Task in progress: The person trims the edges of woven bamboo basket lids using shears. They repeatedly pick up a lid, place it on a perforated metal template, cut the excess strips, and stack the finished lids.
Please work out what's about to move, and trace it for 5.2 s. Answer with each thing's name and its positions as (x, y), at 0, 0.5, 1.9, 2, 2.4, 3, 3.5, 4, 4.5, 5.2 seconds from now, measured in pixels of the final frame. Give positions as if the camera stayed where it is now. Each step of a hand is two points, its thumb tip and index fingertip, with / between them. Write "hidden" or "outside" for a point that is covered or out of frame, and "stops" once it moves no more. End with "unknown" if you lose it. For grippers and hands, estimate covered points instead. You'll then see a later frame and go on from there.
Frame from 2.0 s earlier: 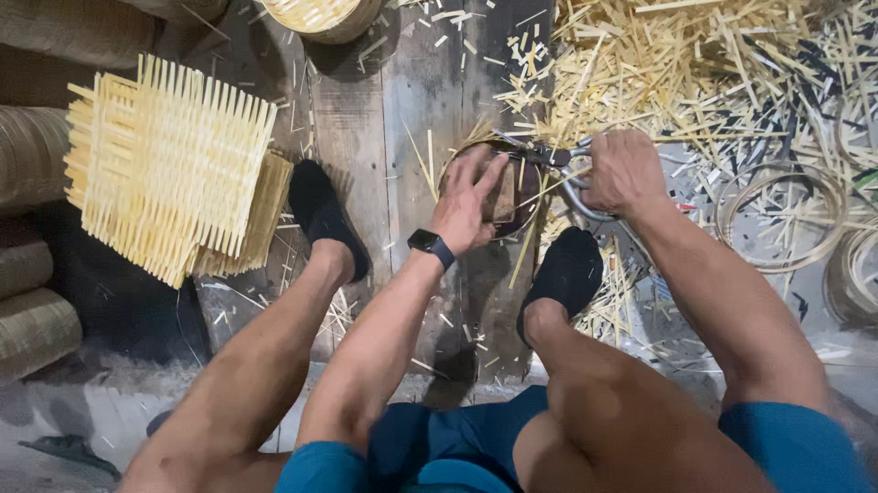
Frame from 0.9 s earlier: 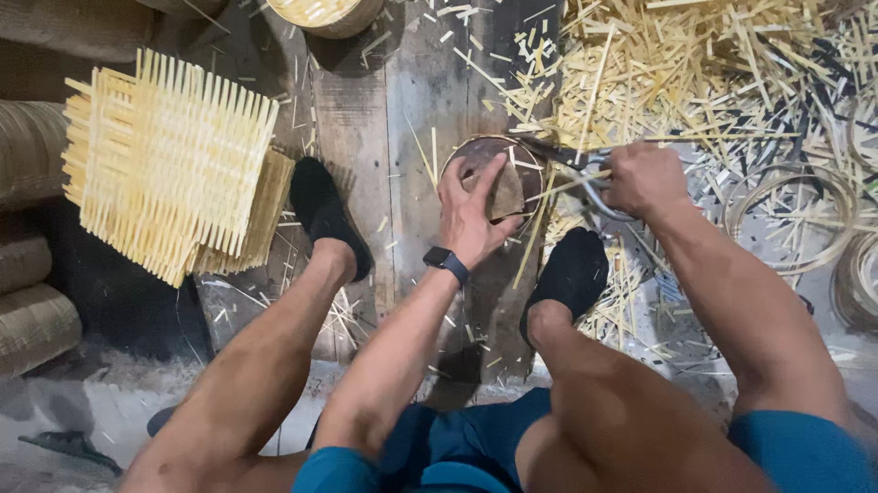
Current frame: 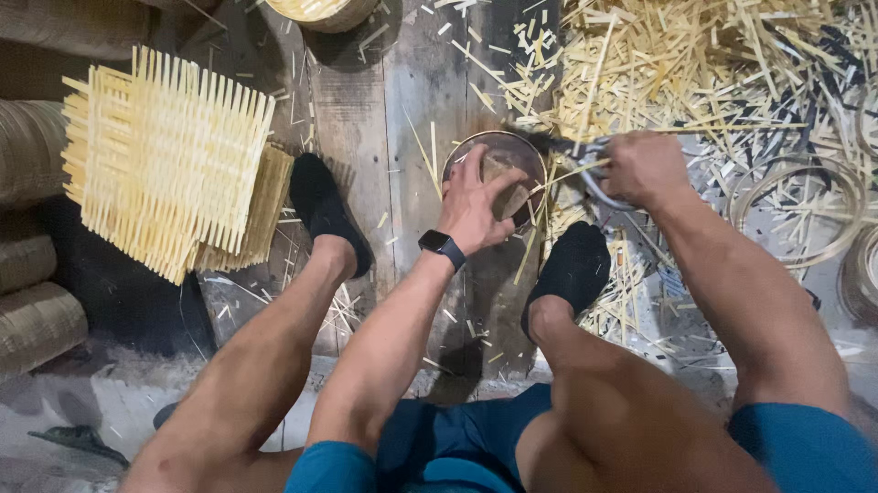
large metal shears: (576, 151) (646, 132) stops
round perforated template with wooden block: (499, 182) (503, 181) (503, 193) (503, 194) (503, 195) (502, 181) (530, 194) (622, 167) (645, 186) (642, 180)
round woven bamboo lid: (495, 182) (501, 180) (505, 194) (504, 196) (504, 197) (501, 188) (506, 180) (475, 182) (481, 144) outside
left hand: (503, 223)/(520, 173) (532, 200)/(497, 156) (459, 158)/(453, 163) (458, 187)/(455, 191) (459, 187)/(455, 188) (467, 210)/(469, 214) (484, 177)/(482, 160) (427, 146)/(427, 163) (469, 212)/(486, 188) (330, 14)/outside
right hand: (597, 173)/(620, 166) (611, 175)/(648, 129) (543, 206)/(549, 206) (544, 210)/(544, 211) (545, 207)/(544, 211) (542, 206)/(544, 206) (521, 199)/(546, 187) (621, 176)/(650, 166) (619, 200)/(675, 168) (618, 196)/(674, 167)

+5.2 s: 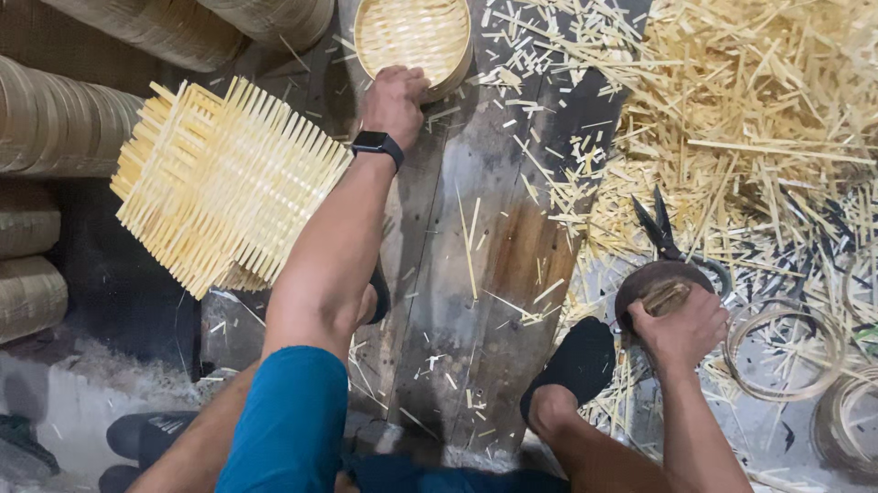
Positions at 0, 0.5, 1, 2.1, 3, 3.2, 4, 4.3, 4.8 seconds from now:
round perforated template with wooden block: (660, 297) (655, 296) (519, 267) hidden hidden hidden hidden hidden hidden
round woven bamboo lid: (412, 34) (411, 55) stops
woven bamboo sheet: (236, 185) (236, 185) (236, 185) (530, 265) (539, 276) stops
thin bamboo ring: (783, 352) (783, 352) (783, 352) (783, 352) (783, 352) (777, 368) (657, 309) (634, 377) (599, 385)
left hand: (410, 92)/(426, 83) (436, 130)/(440, 87) (459, 242)/(450, 217) (502, 288)/(497, 265) (438, 243)/(410, 217) (429, 240)/(402, 215) (619, 283)/(639, 290) (625, 349)/(628, 363) (565, 274)/(562, 339)
right hand: (635, 307)/(692, 293) (646, 299)/(698, 282) (551, 282)/(546, 283) (580, 279)/(584, 275) (729, 377)/(758, 377) (734, 392)/(740, 396) (795, 451)/(786, 422) (649, 412)/(674, 398) (571, 362)/(587, 362)

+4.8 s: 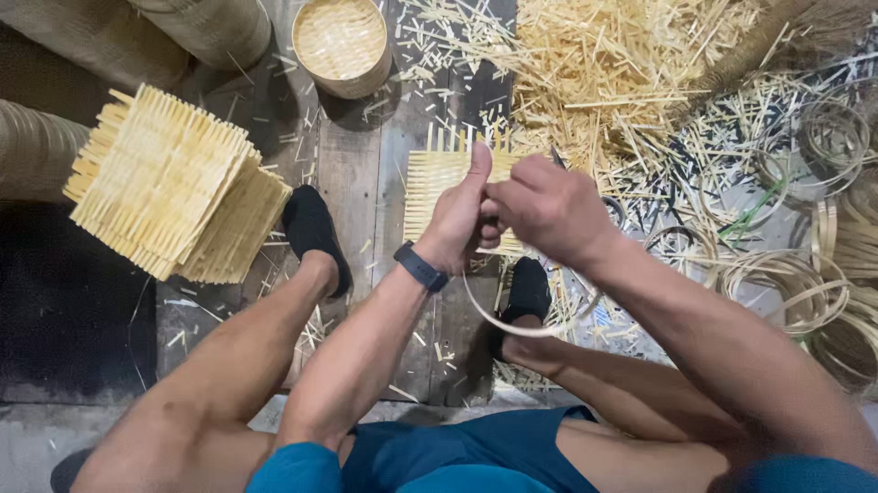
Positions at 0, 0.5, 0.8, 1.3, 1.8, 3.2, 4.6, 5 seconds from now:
thin bamboo ring: (532, 271) (490, 196) (486, 199) (463, 191) (464, 202) (464, 210) (466, 209) (469, 204)
left hand: (476, 145)/(486, 203) (428, 135)/(439, 149) (435, 134)/(422, 165) (413, 166)/(413, 169) (421, 196)/(416, 190) (421, 206)/(412, 200) (462, 155)/(456, 161) (457, 148)/(437, 136)
right hand: (491, 200)/(502, 194) (556, 126)/(533, 157) (524, 151)/(543, 190) (508, 183)/(514, 184) (509, 193)/(514, 187) (506, 204)/(512, 198) (481, 149)/(487, 155) (466, 131)/(468, 147)

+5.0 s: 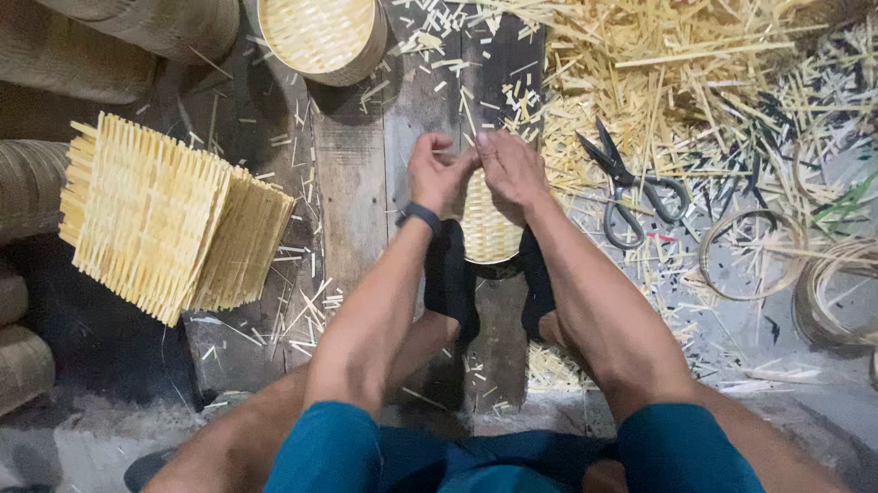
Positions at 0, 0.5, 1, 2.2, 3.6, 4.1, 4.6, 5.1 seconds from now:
large metal shears: (626, 179) (626, 179) (626, 179) (607, 243) (586, 198) (582, 207) (574, 203) (558, 196)
round perforated template with wooden block: hidden hidden (480, 250) (496, 224) stops
left hand: (470, 152)/(446, 138) (439, 178)/(437, 183) (485, 210)/(487, 179) (498, 255)/(500, 195) (512, 254)/(498, 194) (509, 253)/(494, 196) (524, 251)/(511, 202) (500, 260)/(522, 219)
right hand: (479, 134)/(483, 150) (463, 156)/(484, 166) (752, 280)/(770, 267) (587, 262)/(624, 248) (610, 217)/(624, 219) (599, 217)/(616, 207) (582, 224)/(615, 205) (572, 218)/(605, 198)

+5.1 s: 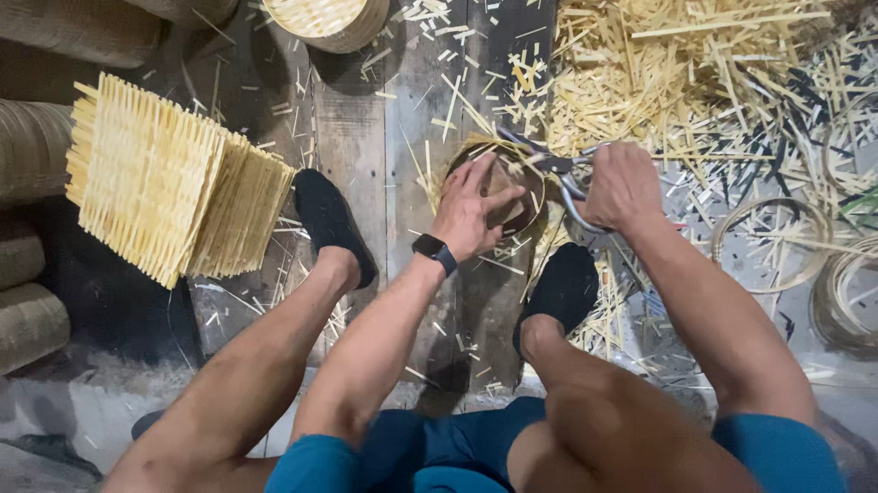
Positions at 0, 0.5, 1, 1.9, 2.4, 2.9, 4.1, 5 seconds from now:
large metal shears: (561, 166) (568, 172) (572, 171) (588, 164) (610, 158) (632, 154) stops
round perforated template with wooden block: (497, 189) (490, 189) (491, 186) (493, 194) (495, 191) (506, 214) (509, 198) (530, 195)
woven bamboo sheet: (494, 186) (489, 186) (489, 185) (490, 193) (493, 190) (509, 209) (512, 201) (518, 174)
left hand: (495, 228)/(519, 186) (503, 213)/(485, 155) (498, 221)/(493, 159) (504, 234)/(519, 187) (503, 229)/(521, 180) (496, 173)/(492, 165) (469, 221)/(478, 226) (503, 187)/(496, 169)
right hand: (574, 190)/(610, 169) (595, 187)/(613, 176) (598, 196)/(611, 184) (600, 182)/(626, 175) (601, 185)/(634, 194) (547, 196)/(555, 190) (551, 227)/(551, 229) (525, 212)/(549, 195)

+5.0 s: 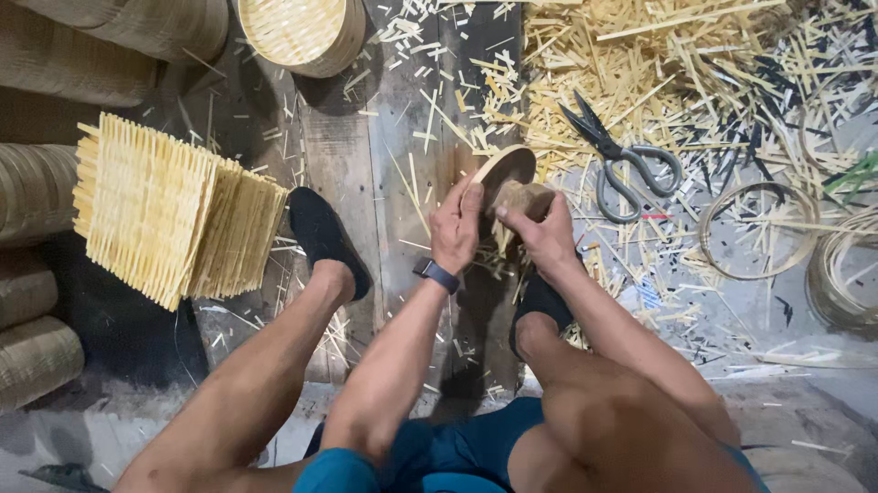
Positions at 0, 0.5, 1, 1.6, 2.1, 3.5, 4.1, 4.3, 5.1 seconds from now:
round perforated template with wooden block: (512, 196) (610, 196) (624, 205) (619, 199) (615, 194) (478, 199) (478, 199) (478, 199) hidden
woven bamboo sheet: (491, 175) (459, 188) (463, 149) outside outside (294, 20) stops
woven bamboo sheet: (150, 210) (150, 210) (150, 210) (150, 210) (150, 210) (143, 217) (47, 216) (249, 137) (478, 195)
left hand: (480, 189)/(473, 172) (415, 168)/(412, 177) (471, 209)/(481, 185) (308, 53)/(317, 31) (308, 56)/(317, 34) (222, 209)/(118, 172) (9, 207)/(1, 190) (291, 196)/(278, 170) (434, 206)/(426, 193)
right hand: (505, 212)/(529, 194) (601, 206)/(649, 187) (607, 214)/(655, 197) (605, 213)/(656, 195) (604, 209)/(649, 192) (538, 224)/(534, 234) (548, 229)/(539, 235) (552, 210)/(540, 217) (527, 201)/(547, 211)

